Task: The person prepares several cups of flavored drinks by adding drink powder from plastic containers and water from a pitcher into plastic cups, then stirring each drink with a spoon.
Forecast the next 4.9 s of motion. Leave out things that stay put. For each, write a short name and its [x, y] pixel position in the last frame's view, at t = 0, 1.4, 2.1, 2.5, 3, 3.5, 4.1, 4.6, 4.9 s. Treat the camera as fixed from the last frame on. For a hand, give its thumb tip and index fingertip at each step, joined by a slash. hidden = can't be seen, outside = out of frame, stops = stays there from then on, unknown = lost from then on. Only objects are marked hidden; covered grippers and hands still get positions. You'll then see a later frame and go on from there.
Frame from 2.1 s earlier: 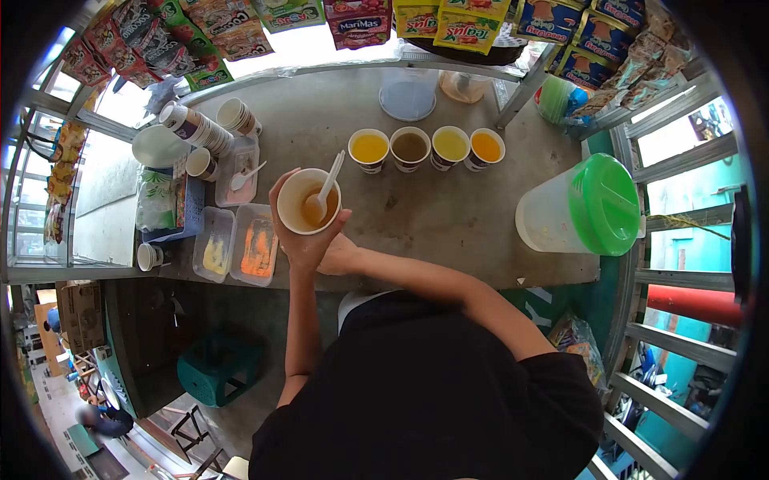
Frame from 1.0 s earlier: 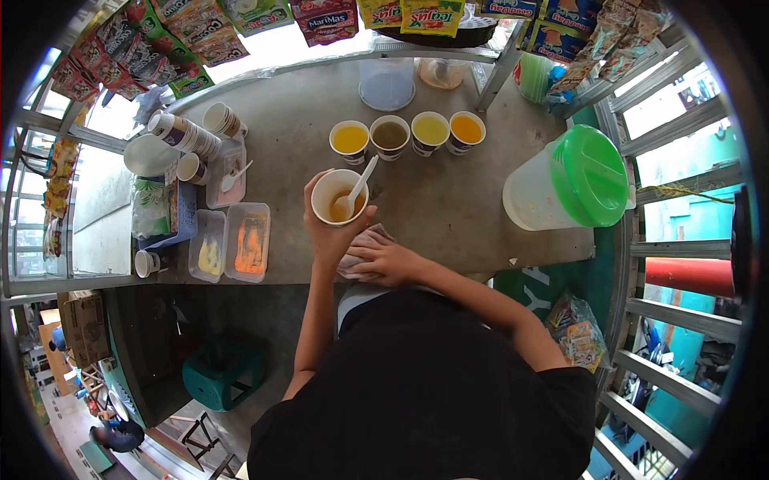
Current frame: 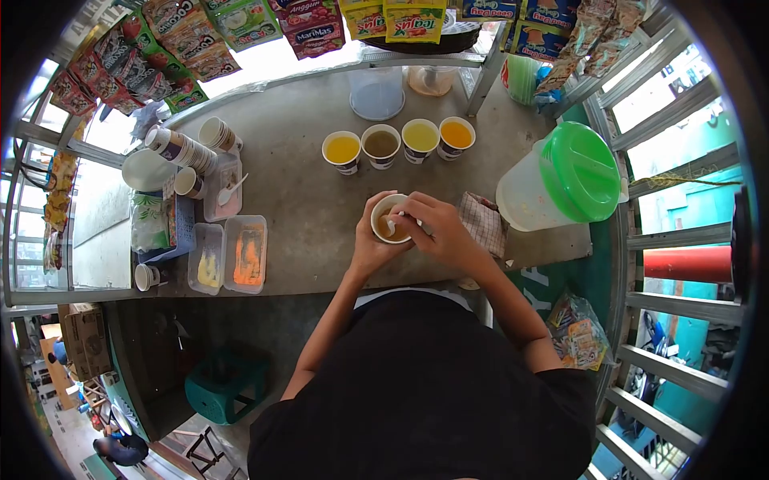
white plastic spoons: [392, 223] [398, 203] [398, 201] [389, 211] stops
right hand: [399, 216]/[397, 210] [397, 204]/[394, 197] [395, 205]/[394, 199] [390, 208]/[388, 200] [393, 209]/[389, 202] [392, 209]/[388, 200] [386, 200]/[384, 193] [388, 203]/[386, 196] [392, 198]/[391, 190]

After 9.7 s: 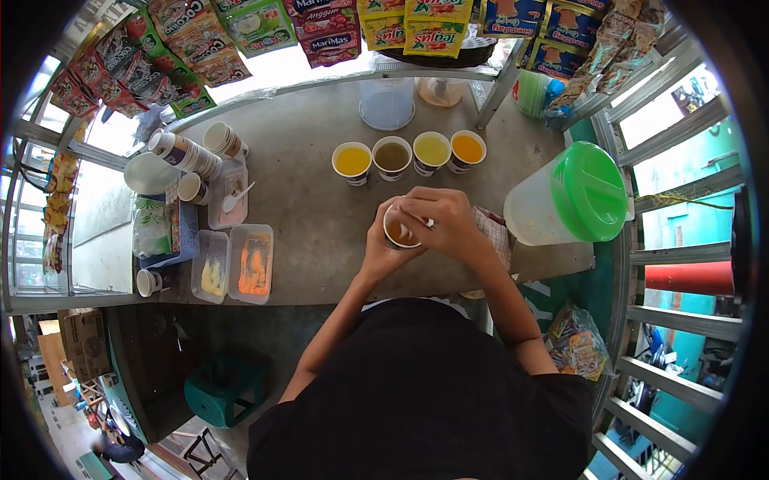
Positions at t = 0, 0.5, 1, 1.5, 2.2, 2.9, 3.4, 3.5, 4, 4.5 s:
right hand: [397, 222]/[397, 217] [398, 222]/[396, 218] [399, 219]/[401, 214] [398, 218]/[398, 214] [398, 217]/[399, 211] [400, 219]/[401, 213] [403, 205]/[404, 200] [400, 219]/[401, 213] stops

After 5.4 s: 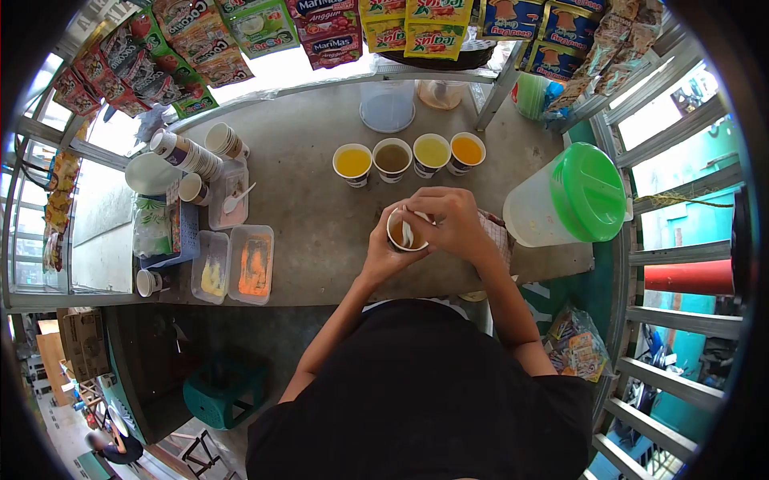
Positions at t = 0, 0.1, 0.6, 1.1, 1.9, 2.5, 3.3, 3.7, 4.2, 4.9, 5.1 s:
right hand: [402, 220]/[402, 214] [407, 207]/[408, 201] [404, 217]/[406, 210] [403, 221]/[404, 214] [408, 211]/[410, 202] [407, 218]/[408, 210] [407, 216]/[410, 209] [411, 206]/[414, 199] [413, 214]/[415, 206] [411, 217]/[414, 209] [413, 208]/[419, 203]

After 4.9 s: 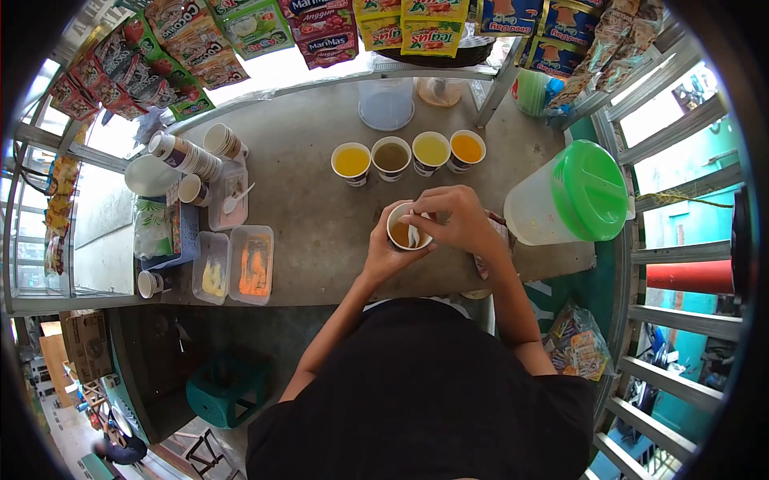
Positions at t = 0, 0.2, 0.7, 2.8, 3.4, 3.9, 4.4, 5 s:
white plastic spoons: [413, 229] [413, 225] [412, 230] [413, 227] [412, 221] [413, 223] [412, 228] [420, 211]
right hand: [410, 217]/[413, 209] [412, 208]/[417, 203] [409, 218]/[412, 212] [415, 213]/[417, 208] [414, 212]/[417, 204] [414, 208]/[419, 200] [414, 213]/[418, 206] [485, 212]/[493, 189]

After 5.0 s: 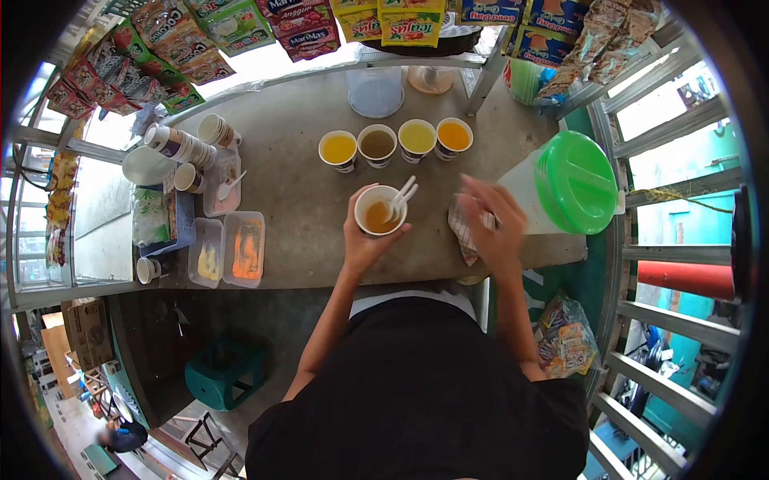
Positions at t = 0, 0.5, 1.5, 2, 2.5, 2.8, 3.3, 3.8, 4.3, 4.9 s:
paper cup of amber drink: [380, 211] [355, 217] [413, 210] [436, 210] [446, 215] stops
white plastic spoons: [401, 198] [370, 200] [432, 198] [453, 206] [452, 214] [452, 217] [452, 218] [456, 218] [457, 210] [464, 207]
plastic pitcher with green lid: [560, 187] [560, 187] [539, 179] [551, 180] [536, 183] [535, 184] [538, 183] [541, 183] [543, 180] [545, 189]
left hand: [410, 228]/[378, 187] [380, 224]/[347, 197] [435, 224]/[408, 187] [455, 231]/[438, 186] [462, 235]/[450, 194] [464, 238]/[453, 197] [462, 242]/[450, 200] [462, 243]/[452, 201] [462, 241]/[451, 199] [467, 238]/[453, 194]
right hand: [461, 201]/[469, 179] [615, 221]/[604, 209] [569, 176]/[582, 153] [566, 188]/[597, 142] [531, 207]/[556, 158] [528, 212]/[551, 162] [528, 212]/[550, 164] [531, 213]/[554, 163] [532, 211]/[555, 162] [551, 203]/[577, 153]

